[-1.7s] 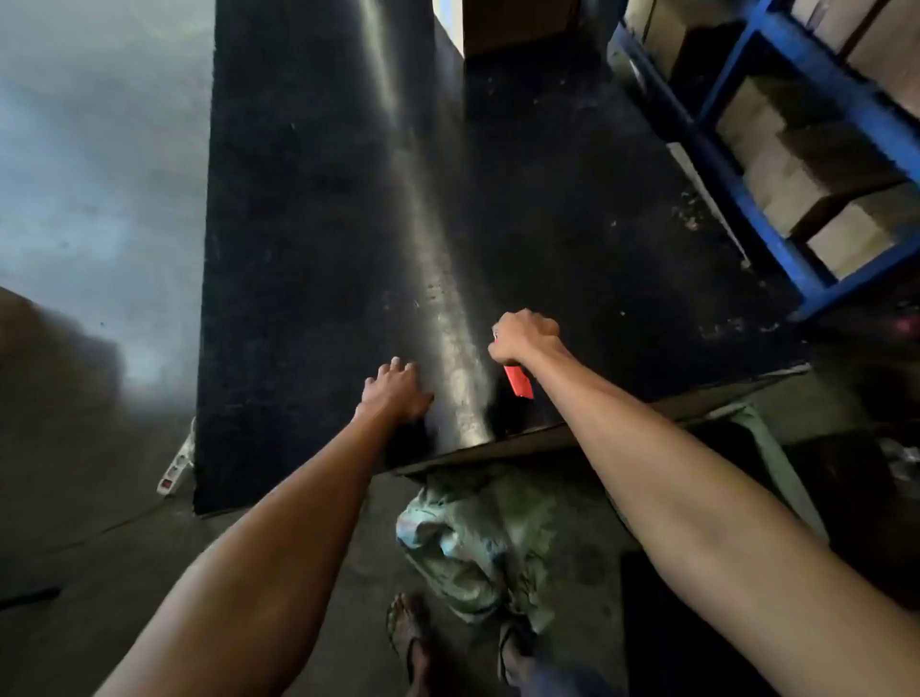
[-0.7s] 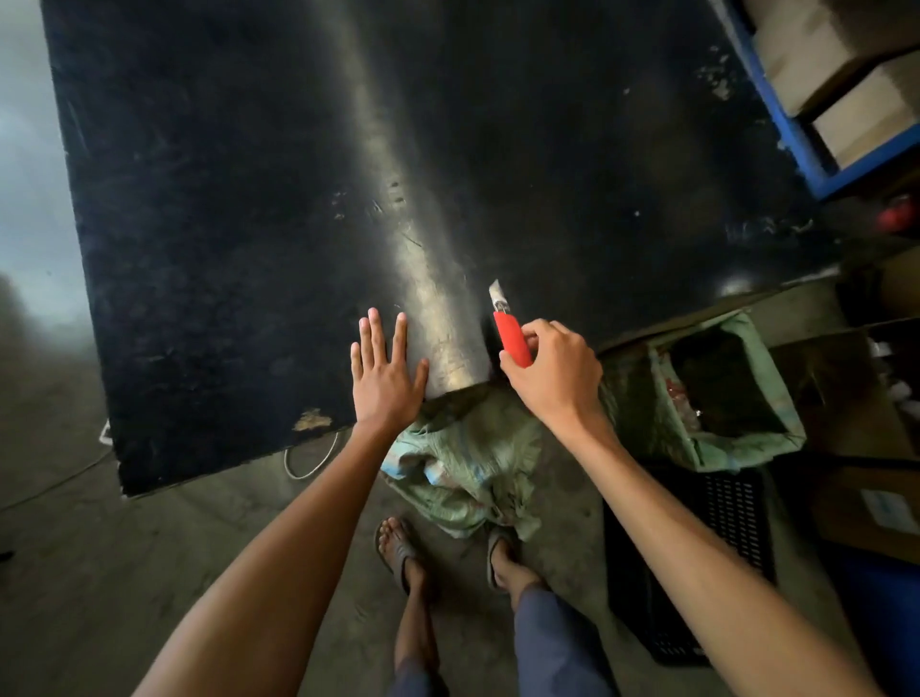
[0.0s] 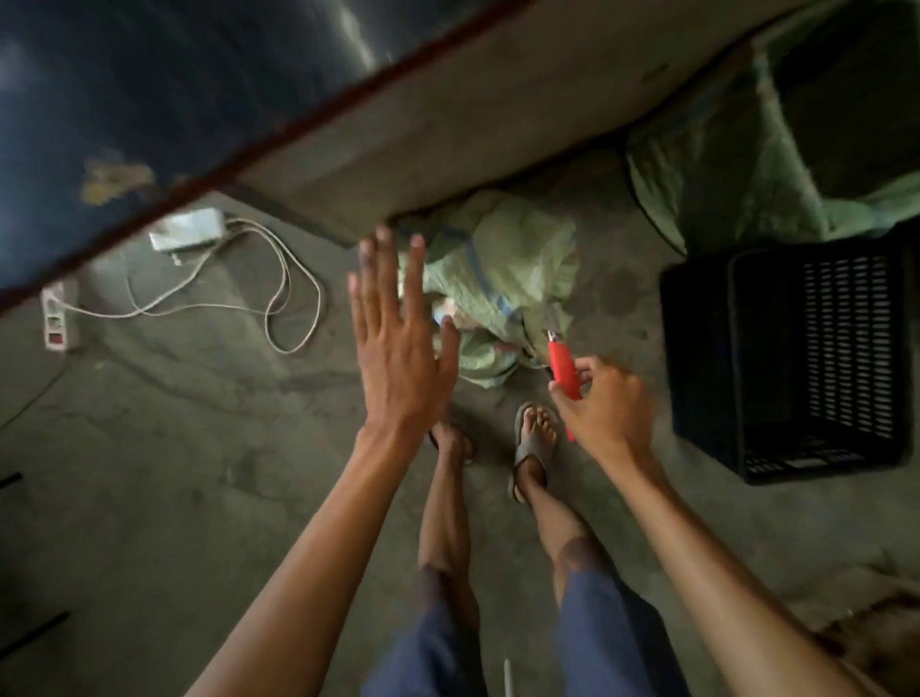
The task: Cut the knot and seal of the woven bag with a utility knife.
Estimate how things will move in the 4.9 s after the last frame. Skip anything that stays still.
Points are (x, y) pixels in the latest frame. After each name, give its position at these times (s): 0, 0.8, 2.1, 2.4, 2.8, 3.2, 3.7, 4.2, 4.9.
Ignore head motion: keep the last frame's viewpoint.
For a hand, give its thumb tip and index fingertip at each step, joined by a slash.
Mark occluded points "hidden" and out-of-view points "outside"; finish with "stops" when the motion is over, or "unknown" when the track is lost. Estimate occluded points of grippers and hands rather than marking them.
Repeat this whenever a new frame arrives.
red utility knife: (563, 371) (581, 335) (553, 322) (557, 339) (553, 337) (539, 323) (534, 321) stops
green striped woven bag: (496, 280) (472, 280) (488, 318) (481, 320) (486, 328) (486, 330) (483, 332) stops
red tie string: hidden (538, 314) (499, 300) (482, 309) (478, 311) (481, 306) (482, 310) (482, 323) (484, 325)
left hand: (446, 311)/(410, 243) (517, 326)/(538, 301) (494, 278)/(508, 279) (471, 269)/(487, 271) (498, 299)/(494, 288) (502, 307)/(489, 294) (501, 310)/(492, 292) (502, 315)/(497, 293) (500, 306)/(491, 299)
right hand: (550, 382)/(567, 374) (574, 338)/(582, 328) (544, 327)/(546, 315) (553, 345)/(553, 329) (550, 345)/(550, 328) (531, 331)/(533, 316) (527, 332)/(529, 312) (523, 332)/(529, 312) (515, 330)/(529, 311)

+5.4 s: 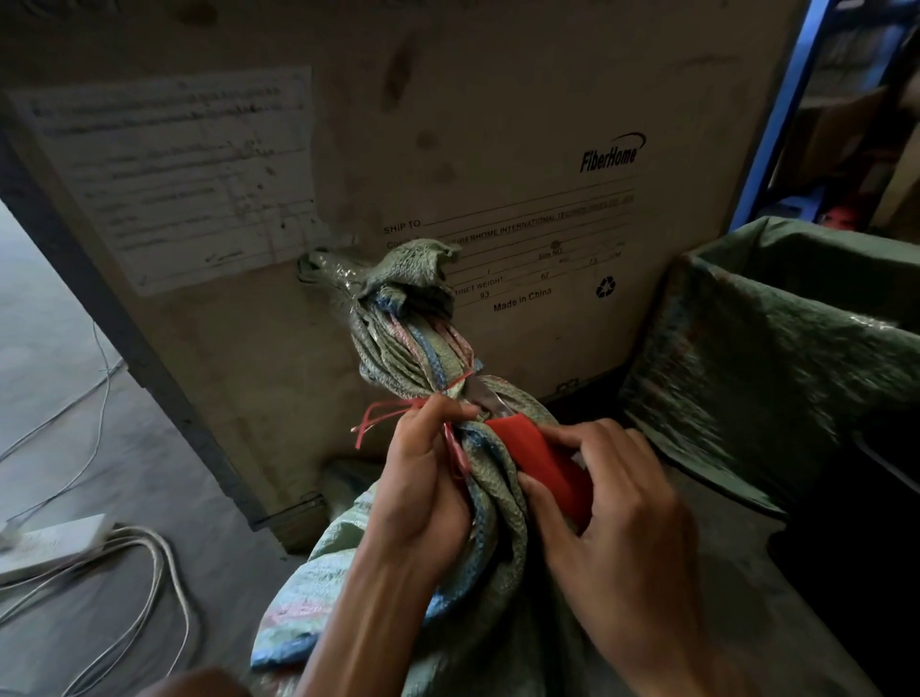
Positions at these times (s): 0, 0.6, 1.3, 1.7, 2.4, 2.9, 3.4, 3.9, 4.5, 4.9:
red utility knife: (532, 451) (536, 453) (629, 368) (613, 352) (588, 361) (547, 374) (553, 374) (542, 384) (542, 415) (638, 366)
green striped woven bag: (474, 568) (498, 558) (508, 537) (520, 536) (500, 526) (498, 525) (502, 526) (499, 527) (484, 533) (520, 559)
red tie string: (424, 405) (441, 416) (464, 434) (482, 505) (449, 538) stops
left hand: (494, 416)/(486, 416) (503, 414)/(526, 427) (454, 376)/(510, 371) (510, 389)/(472, 357) (446, 327)/(469, 334) (466, 326)/(500, 346) (472, 334)/(497, 345) (458, 340)/(480, 331) (443, 343)/(456, 327) (508, 354)/(523, 413)
right hand: (518, 482)/(541, 445) (522, 482)/(548, 465) (604, 379)/(626, 343) (596, 367)/(603, 329) (593, 374)/(575, 361) (563, 382)/(536, 381) (566, 384)/(541, 380) (549, 396)/(525, 393) (548, 418)/(533, 455) (560, 425)/(599, 375)

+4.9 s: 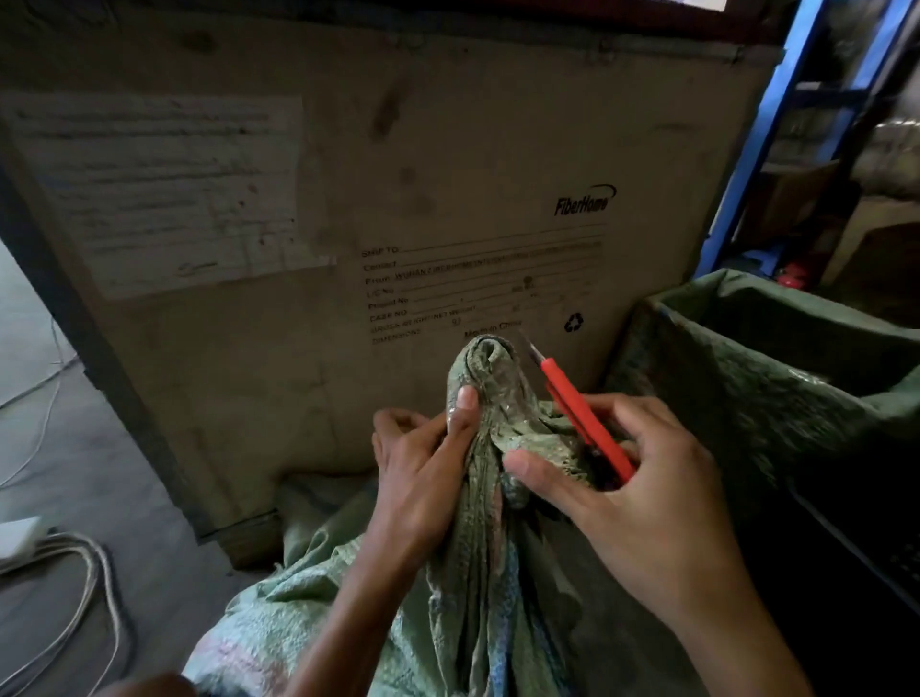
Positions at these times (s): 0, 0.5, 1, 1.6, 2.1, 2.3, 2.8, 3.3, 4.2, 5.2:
red utility knife: (581, 411) (699, 389) (662, 406) (578, 431) (574, 429) (575, 427) (566, 419) (544, 416) (499, 436) (537, 470)
green striped woven bag: (460, 589) (473, 585) (508, 610) (429, 622) (430, 607) (434, 606) (422, 603) (418, 590) stops
left hand: (467, 388)/(480, 444) (492, 405)/(491, 495) (534, 505)/(526, 407) (484, 414)/(469, 442) (480, 523)/(454, 430) (449, 523)/(446, 429) (507, 475)/(474, 393) (465, 475)/(442, 424) (452, 469)/(433, 410) (429, 453)/(402, 401)
right hand: (504, 462)/(548, 416) (637, 424)/(650, 401) (609, 427)/(627, 402) (520, 451)/(551, 424) (526, 456)/(554, 418) (531, 452)/(558, 413) (518, 442)/(549, 418) (540, 424)/(531, 419) (511, 444)/(504, 407) (529, 471)/(521, 480)

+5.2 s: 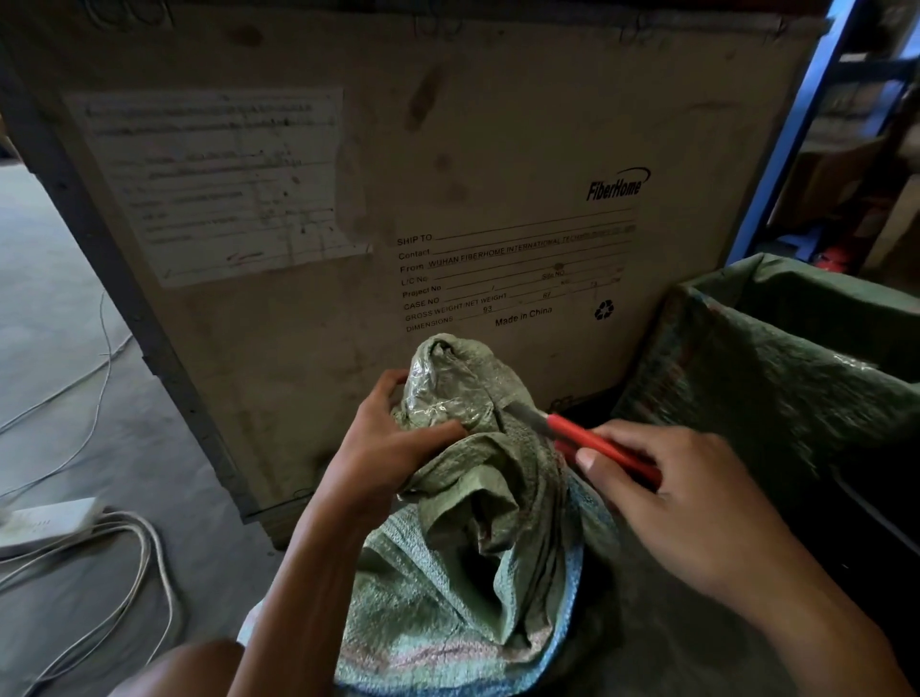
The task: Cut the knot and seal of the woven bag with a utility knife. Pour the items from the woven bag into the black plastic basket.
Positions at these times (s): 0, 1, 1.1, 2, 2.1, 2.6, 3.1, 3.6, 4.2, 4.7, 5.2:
red utility knife: (589, 443) (637, 413) (615, 417) (673, 505) (679, 573) outside outside stops
green striped woven bag: (460, 560) (486, 539) (479, 544) (473, 592) (466, 605) (470, 638) (470, 587) (456, 582) (500, 528) (493, 531) (489, 561)
left hand: (469, 434)/(440, 384) (432, 377)/(332, 376) (426, 363)/(382, 431) (497, 456)/(463, 379) (503, 459)/(468, 383) (525, 474)/(487, 391) (483, 432)/(470, 363) (462, 387)/(474, 442) (381, 390)/(404, 393) (348, 403)/(377, 385) (427, 386)/(383, 410)
right hand: (572, 449)/(563, 458) (590, 440)/(598, 427) (573, 445)/(582, 432) (658, 505)/(664, 509) (669, 576)/(684, 583) outside (572, 434)/(556, 445) (510, 444)/(517, 418) (654, 400)/(665, 383) (663, 409)/(660, 387) (611, 426)/(632, 414)

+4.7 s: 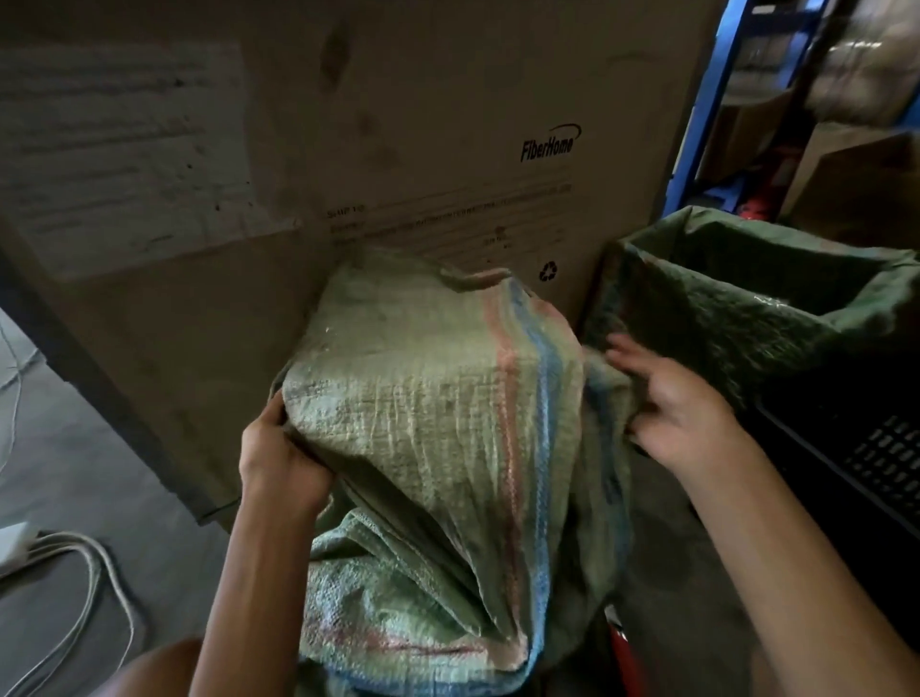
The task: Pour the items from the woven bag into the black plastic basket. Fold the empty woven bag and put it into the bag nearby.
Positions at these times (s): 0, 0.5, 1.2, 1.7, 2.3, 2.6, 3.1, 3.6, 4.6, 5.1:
green striped woven bag: (453, 496) (452, 524) (456, 542) (438, 560) (504, 300) outside hidden outside outside outside
left hand: (291, 388)/(322, 366) (372, 361)/(332, 392) (348, 423)/(329, 460) (486, 464)/(397, 451) (478, 262)/(460, 232) outside unknown
right hand: (604, 359)/(600, 339) (557, 381)/(577, 368) (627, 379)/(630, 391) (533, 413)/(527, 430) (603, 288)/(660, 227) outside unknown

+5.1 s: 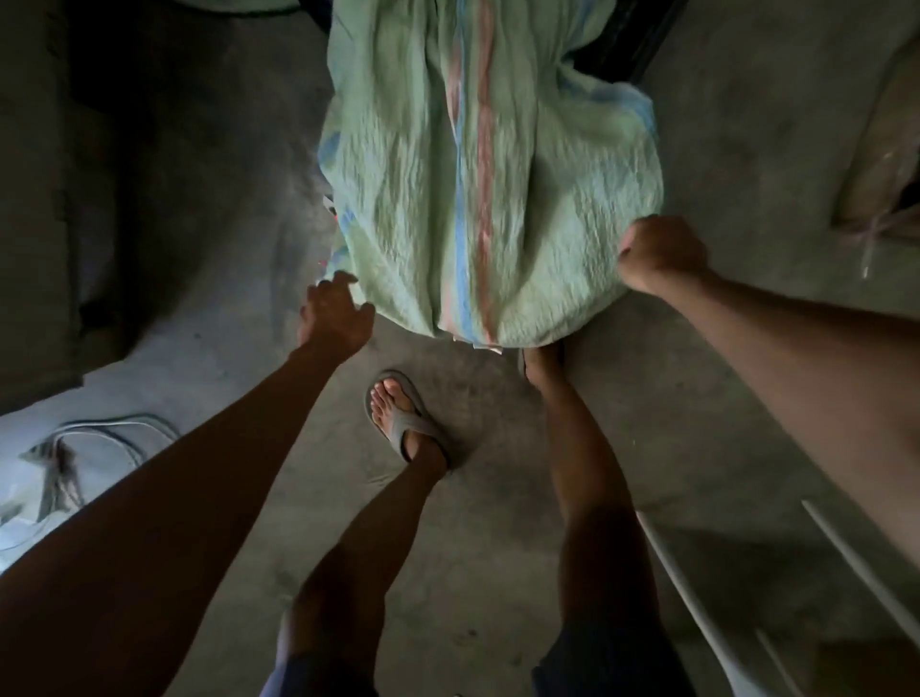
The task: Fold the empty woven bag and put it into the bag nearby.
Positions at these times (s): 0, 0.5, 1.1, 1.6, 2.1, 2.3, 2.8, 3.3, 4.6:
green striped woven bag: (482, 172) (480, 214) (496, 194) (576, 247) hidden hidden hidden hidden hidden
left hand: (368, 307)/(350, 287) (359, 303)/(322, 273) (361, 280)/(343, 298) (105, 248)/(147, 313) unknown
right hand: (629, 260)/(628, 254) (621, 279)/(653, 256) (620, 293)/(622, 293) outside/(918, 347) unknown

